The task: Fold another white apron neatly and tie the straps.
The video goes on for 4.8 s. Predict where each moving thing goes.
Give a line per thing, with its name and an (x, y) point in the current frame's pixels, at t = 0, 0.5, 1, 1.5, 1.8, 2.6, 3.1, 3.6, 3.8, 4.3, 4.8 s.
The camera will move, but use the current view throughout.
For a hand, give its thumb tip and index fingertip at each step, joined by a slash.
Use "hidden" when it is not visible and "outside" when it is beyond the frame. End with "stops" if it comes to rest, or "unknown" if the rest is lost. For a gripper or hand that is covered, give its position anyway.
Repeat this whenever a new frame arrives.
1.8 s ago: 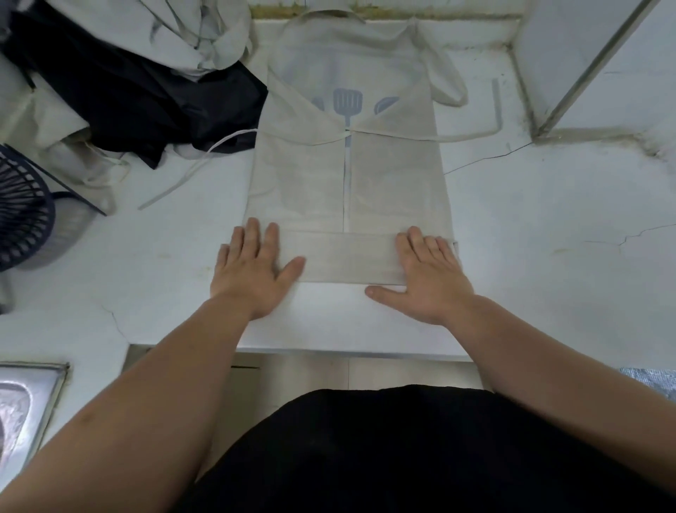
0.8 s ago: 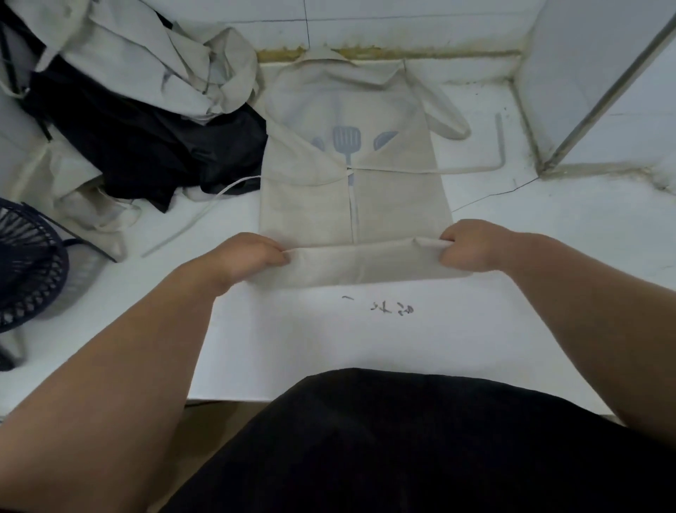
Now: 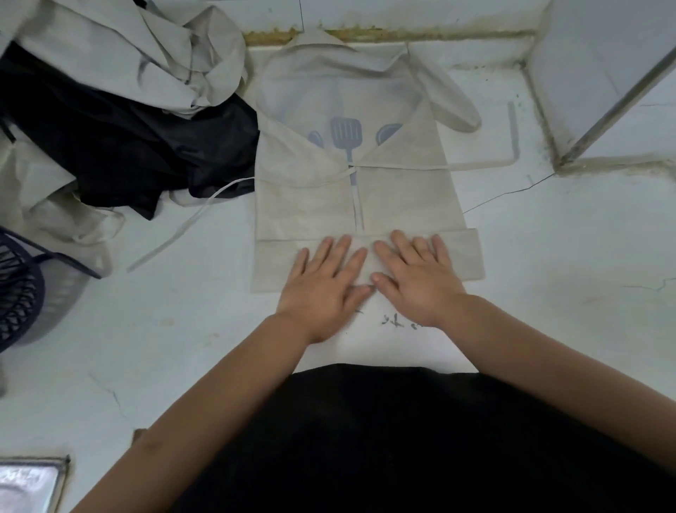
white apron with cooking print: (354, 185) (353, 177) (356, 189) (355, 189) (355, 188) (356, 175) (352, 164) (348, 164) (347, 166) (347, 164) (361, 204)
left hand: (368, 284)/(363, 245) (320, 270)/(320, 248) (298, 244)/(279, 239) (343, 277)/(325, 228) (300, 269)/(270, 227) (299, 235)/(305, 238) (288, 212)/(291, 207) (262, 201)/(254, 219) (258, 200)/(249, 221) (354, 232)/(346, 191) (365, 285)/(350, 230)
right hand: (373, 272)/(374, 238) (393, 241)/(402, 248) (437, 243)/(436, 225) (382, 277)/(399, 222) (387, 280)/(409, 221) (416, 240)/(409, 223) (421, 217)/(417, 219) (412, 193)/(447, 185) (420, 188)/(447, 183) (368, 230)/(379, 189) (394, 275)/(409, 228)

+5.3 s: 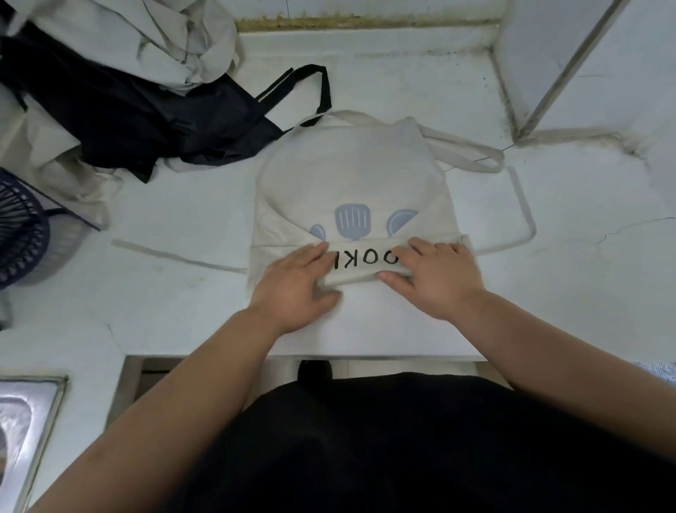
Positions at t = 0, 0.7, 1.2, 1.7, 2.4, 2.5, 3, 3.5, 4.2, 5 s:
white apron with cooking print: (354, 214) (345, 198) (341, 196) (346, 187) (352, 187) (352, 190) (360, 203) (361, 190) (356, 188) (363, 184)
left hand: (342, 289)/(334, 246) (276, 226)/(267, 239) (266, 222)/(262, 187) (319, 227)/(310, 218) (352, 212)/(344, 176) (347, 195)/(343, 176) (330, 154)/(329, 121) (289, 86)/(315, 116) (347, 215)/(342, 175) (346, 178)/(358, 161)
right hand: (380, 271)/(392, 253) (421, 227)/(432, 233) (419, 216)/(420, 179) (366, 216)/(385, 215) (364, 199)/(370, 180) (368, 199)/(373, 183) (433, 150)/(453, 162) (434, 121)/(428, 105) (364, 229)/(378, 181) (381, 173)/(386, 158)

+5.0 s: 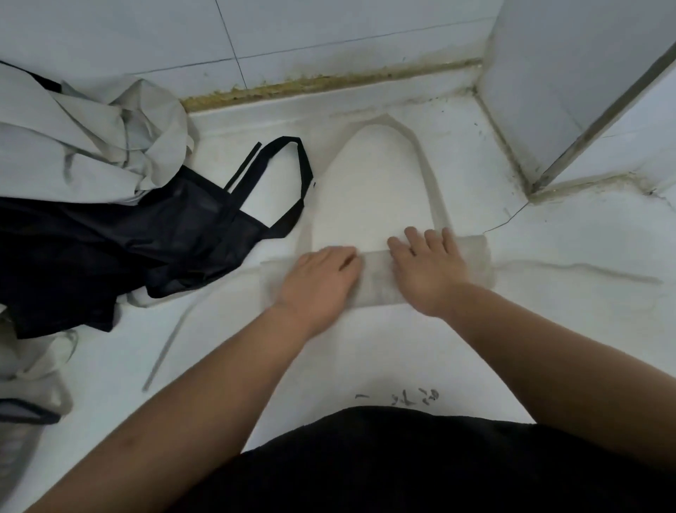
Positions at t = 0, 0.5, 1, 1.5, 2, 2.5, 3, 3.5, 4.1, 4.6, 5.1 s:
white apron with cooking print: (375, 277) (371, 283) (371, 294) (379, 294) (382, 295) (388, 293) (402, 292) (405, 287) (376, 291) (376, 293) (379, 302)
left hand: (357, 280)/(363, 251) (313, 288)/(294, 252) (268, 307)/(231, 313) (312, 301)/(291, 288) (313, 309)/(317, 281) (337, 313)/(337, 274) (356, 298)/(354, 269) (360, 296)/(360, 267) (365, 301)/(362, 277) (370, 279)/(362, 290) (369, 272)/(386, 278)
right hand: (394, 262)/(391, 237) (425, 273)/(445, 242) (394, 294)/(399, 271) (391, 296)/(394, 270) (391, 297)/(394, 271) (392, 297)/(393, 272) (452, 280)/(518, 261) (453, 264)/(463, 271) (375, 301)/(377, 294) (372, 292)/(386, 303) (373, 271)/(370, 282)

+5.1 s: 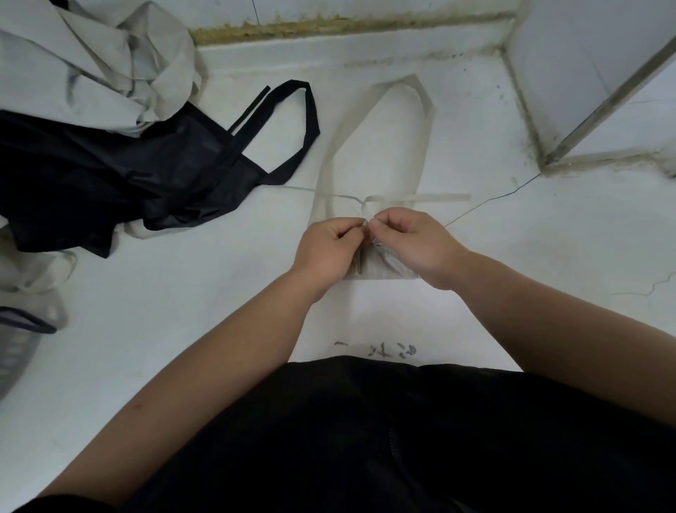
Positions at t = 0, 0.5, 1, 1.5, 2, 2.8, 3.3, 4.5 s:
white apron with cooking print: (370, 256) (367, 256) (363, 256) (370, 253) (374, 250) (375, 244) (381, 238) (379, 236)
left hand: (363, 225)/(379, 231) (363, 227)/(363, 247) (356, 230)/(366, 231) (364, 240)/(368, 241) (345, 222)/(351, 230) (319, 228)/(329, 239) (376, 229)/(376, 226) (364, 225)/(361, 235)
right hand: (367, 223)/(363, 235) (368, 234)/(365, 250) (354, 243)/(370, 254) (377, 223)/(380, 188) (407, 224)/(408, 219) (437, 221)/(440, 217) (388, 238)/(395, 251) (374, 257)/(374, 255)

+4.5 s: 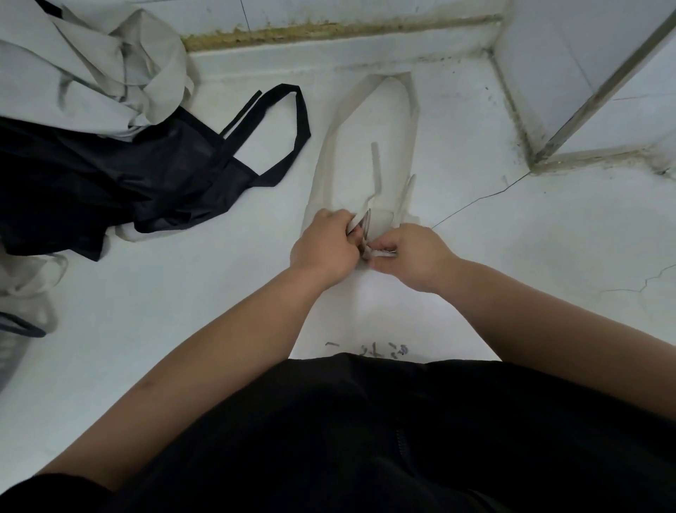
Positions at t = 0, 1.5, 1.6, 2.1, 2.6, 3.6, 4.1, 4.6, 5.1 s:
white apron with cooking print: (370, 235) (362, 217) (353, 205) (357, 215) (374, 228) (387, 221) (379, 246) (357, 270) (347, 262)
left hand: (355, 224)/(352, 235) (306, 210)/(307, 209) (294, 202)/(293, 200) (286, 210)/(304, 216) (329, 206)/(329, 218) (367, 205)/(363, 234) (361, 207)/(380, 201) (359, 217)/(364, 245) (345, 183)/(369, 212)
right hand: (365, 256)/(366, 255) (405, 210)/(399, 211) (405, 196)/(391, 202) (393, 206)/(401, 220) (404, 203)/(421, 226) (404, 199)/(400, 185) (385, 202)/(372, 195) (362, 249)/(354, 265) (361, 247)/(349, 259)

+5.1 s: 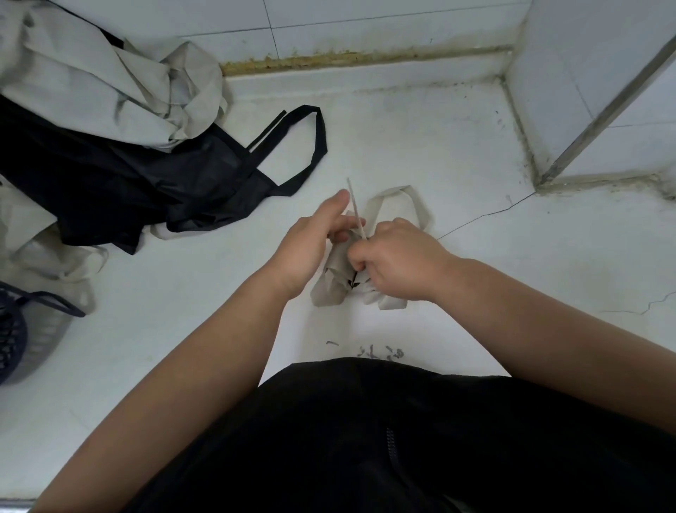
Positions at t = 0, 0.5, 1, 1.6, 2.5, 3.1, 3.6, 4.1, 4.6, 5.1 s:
white apron with cooking print: (349, 267) (355, 259) (359, 257) (357, 253) (360, 254) (353, 231) (351, 242) (361, 255) (365, 263) (356, 252)
left hand: (348, 195)/(371, 222) (342, 207)/(354, 223) (342, 209)/(357, 207) (344, 210)/(353, 217) (355, 212)/(365, 211) (297, 216)/(310, 220) (301, 207)/(315, 211) (350, 210)/(364, 221) (351, 206)/(367, 214) (346, 230)/(344, 252)
right hand: (363, 254)/(352, 265) (369, 232)/(371, 220) (363, 224)/(350, 240) (363, 225)/(359, 238) (369, 218)/(358, 210) (397, 211)/(398, 204) (404, 203)/(403, 197) (394, 178)/(412, 153) (356, 234)/(354, 236) (353, 223)/(369, 243)

